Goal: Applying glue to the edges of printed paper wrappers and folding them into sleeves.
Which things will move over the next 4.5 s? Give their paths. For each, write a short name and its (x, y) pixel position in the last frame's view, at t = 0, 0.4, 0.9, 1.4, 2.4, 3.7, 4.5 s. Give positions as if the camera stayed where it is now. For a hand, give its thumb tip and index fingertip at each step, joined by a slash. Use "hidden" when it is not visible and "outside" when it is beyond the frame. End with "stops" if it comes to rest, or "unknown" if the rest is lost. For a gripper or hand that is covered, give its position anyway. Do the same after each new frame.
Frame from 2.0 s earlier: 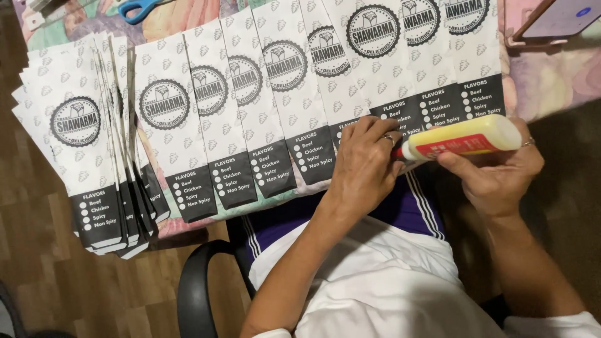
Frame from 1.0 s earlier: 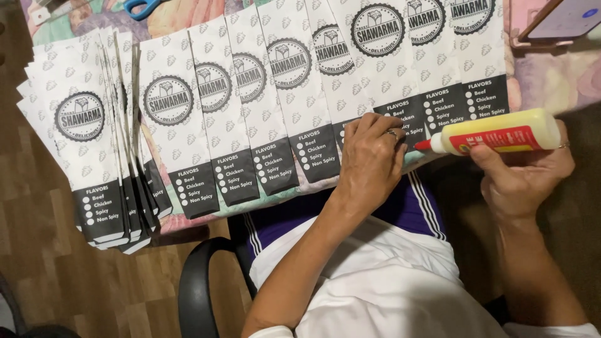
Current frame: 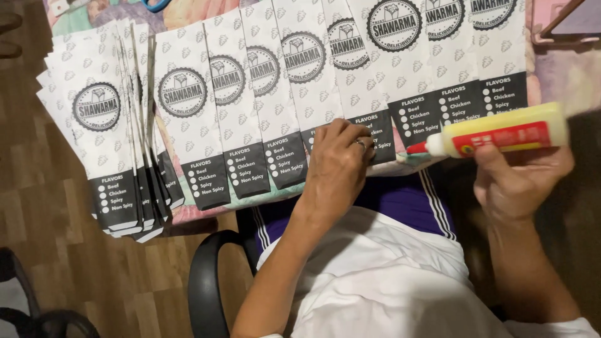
white glue bottle with red nozzle: (496, 134) (451, 146) (474, 140) (428, 151) (403, 151) (393, 152) (355, 156)
left hand: (371, 146)/(369, 146) (373, 177)/(371, 144) (376, 162)/(370, 142) (355, 164)/(371, 140) (327, 179)/(331, 157) (310, 176)/(329, 153) (292, 192)/(284, 166)
right hand: (480, 143)/(533, 96) (432, 157)/(471, 135) (455, 149)/(501, 121) (415, 161)/(451, 141) (389, 163)/(419, 141) (381, 164)/(412, 141) (343, 171)/(366, 147)

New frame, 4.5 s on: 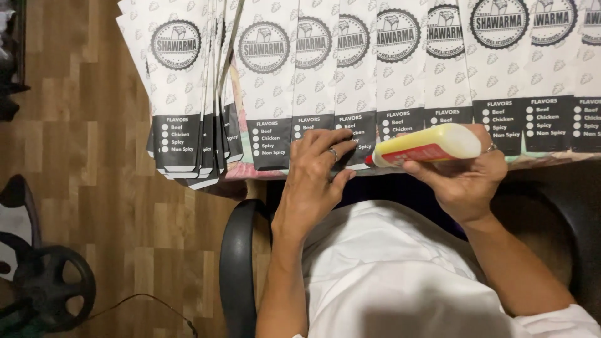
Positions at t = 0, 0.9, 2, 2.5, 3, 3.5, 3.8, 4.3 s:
white glue bottle with red nozzle: (424, 147) (424, 149) (376, 142) (371, 138) (372, 143) (389, 139) (376, 136) (305, 143)
left hand: (355, 170)/(355, 143) (347, 155)/(354, 145) (307, 167)/(301, 146) (309, 173)/(301, 149) (298, 165)/(302, 151) (278, 170)/(299, 149) (263, 155)/(262, 151) (251, 181)/(260, 153)
right hand: (407, 161)/(439, 141) (406, 161)/(440, 141) (365, 156)/(390, 133) (360, 153)/(380, 128) (358, 158)/(382, 136) (376, 151)/(407, 127) (362, 152)/(396, 127) (297, 161)/(311, 139)

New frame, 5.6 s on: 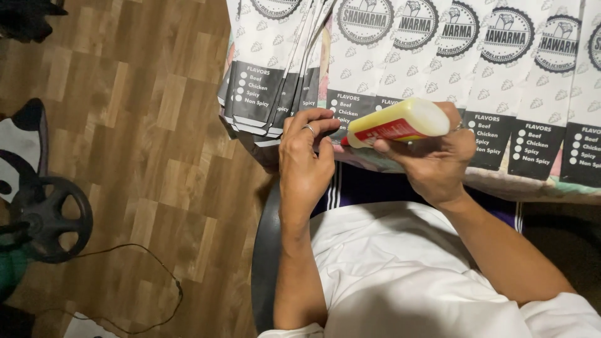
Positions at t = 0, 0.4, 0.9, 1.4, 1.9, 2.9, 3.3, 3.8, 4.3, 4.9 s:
white glue bottle with red nozzle: (396, 125) (402, 126) (449, 123) outside outside outside stops
left hand: (321, 141)/(339, 126) (311, 144)/(340, 125) (313, 143)/(342, 127) (411, 122)/(421, 109) outside outside outside outside outside outside
right hand: (380, 142)/(406, 121) (385, 142)/(415, 119) (433, 136)/(460, 119) outside outside outside outside outside outside outside

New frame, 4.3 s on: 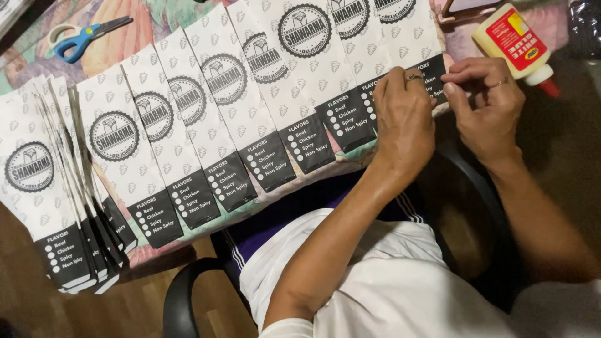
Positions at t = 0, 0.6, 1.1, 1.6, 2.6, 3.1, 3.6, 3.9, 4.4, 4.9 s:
left hand: (425, 98)/(423, 88) (416, 114)/(423, 92) (417, 121)/(428, 97) (371, 129)/(381, 108) (384, 124)/(383, 121) (380, 124)/(382, 117) (398, 114)/(385, 110) (375, 128)/(385, 115) (373, 146)/(387, 116) (346, 150)/(344, 138)
right hand: (450, 78)/(453, 79) (450, 80)/(453, 77) (449, 78)/(452, 78) (412, 122)/(411, 110) (415, 110)/(414, 112) (397, 108)/(413, 97) (412, 100)/(412, 98) (420, 100)/(413, 98) (418, 102)/(407, 100) (364, 146)/(358, 131)

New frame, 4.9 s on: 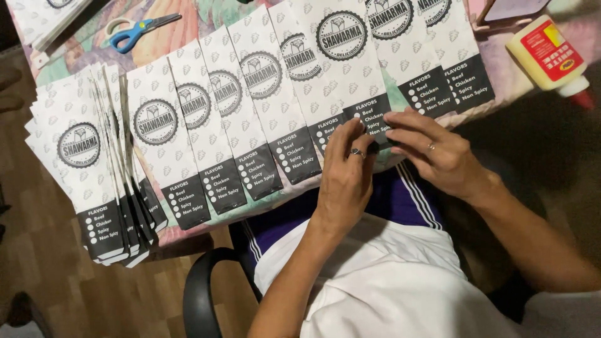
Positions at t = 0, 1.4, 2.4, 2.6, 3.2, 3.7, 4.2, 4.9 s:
left hand: (370, 149)/(370, 136) (373, 145)/(367, 144) (366, 147)/(372, 134) (349, 162)/(350, 153) (336, 168)/(333, 167) (337, 159)/(329, 158) (330, 163)/(327, 159) (307, 180)/(305, 171)
right hand: (388, 145)/(384, 130) (389, 125)/(397, 123) (391, 125)/(392, 121) (387, 133)/(381, 128) (355, 160)/(351, 159) (348, 151)/(358, 154) (347, 146)/(349, 143) (340, 158)/(337, 150)

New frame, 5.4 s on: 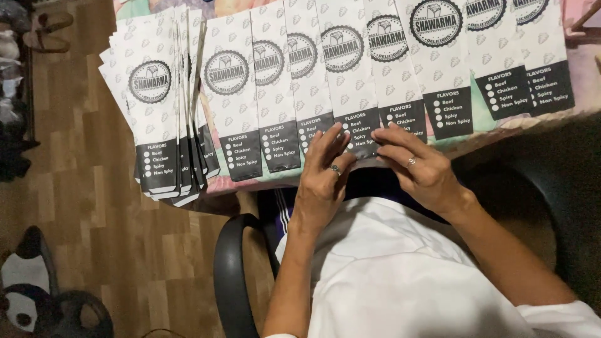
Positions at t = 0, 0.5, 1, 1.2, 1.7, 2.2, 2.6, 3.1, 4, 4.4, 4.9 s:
left hand: (355, 160)/(355, 156) (356, 151)/(348, 156) (349, 153)/(345, 151) (369, 145)/(351, 139) (324, 162)/(320, 154) (315, 170)/(312, 166) (313, 162)/(309, 166) (313, 161)/(300, 163) (271, 172)/(262, 162) (277, 176)/(270, 166) (276, 170)/(273, 175)
right hand: (378, 153)/(374, 150) (376, 142)/(384, 150) (376, 139)/(376, 133) (376, 139)/(376, 133) (366, 145)/(361, 138) (333, 162)/(330, 159) (330, 154)/(338, 159) (325, 152)/(328, 143) (339, 148)/(330, 139) (298, 170)/(292, 167) (297, 164)/(302, 167)

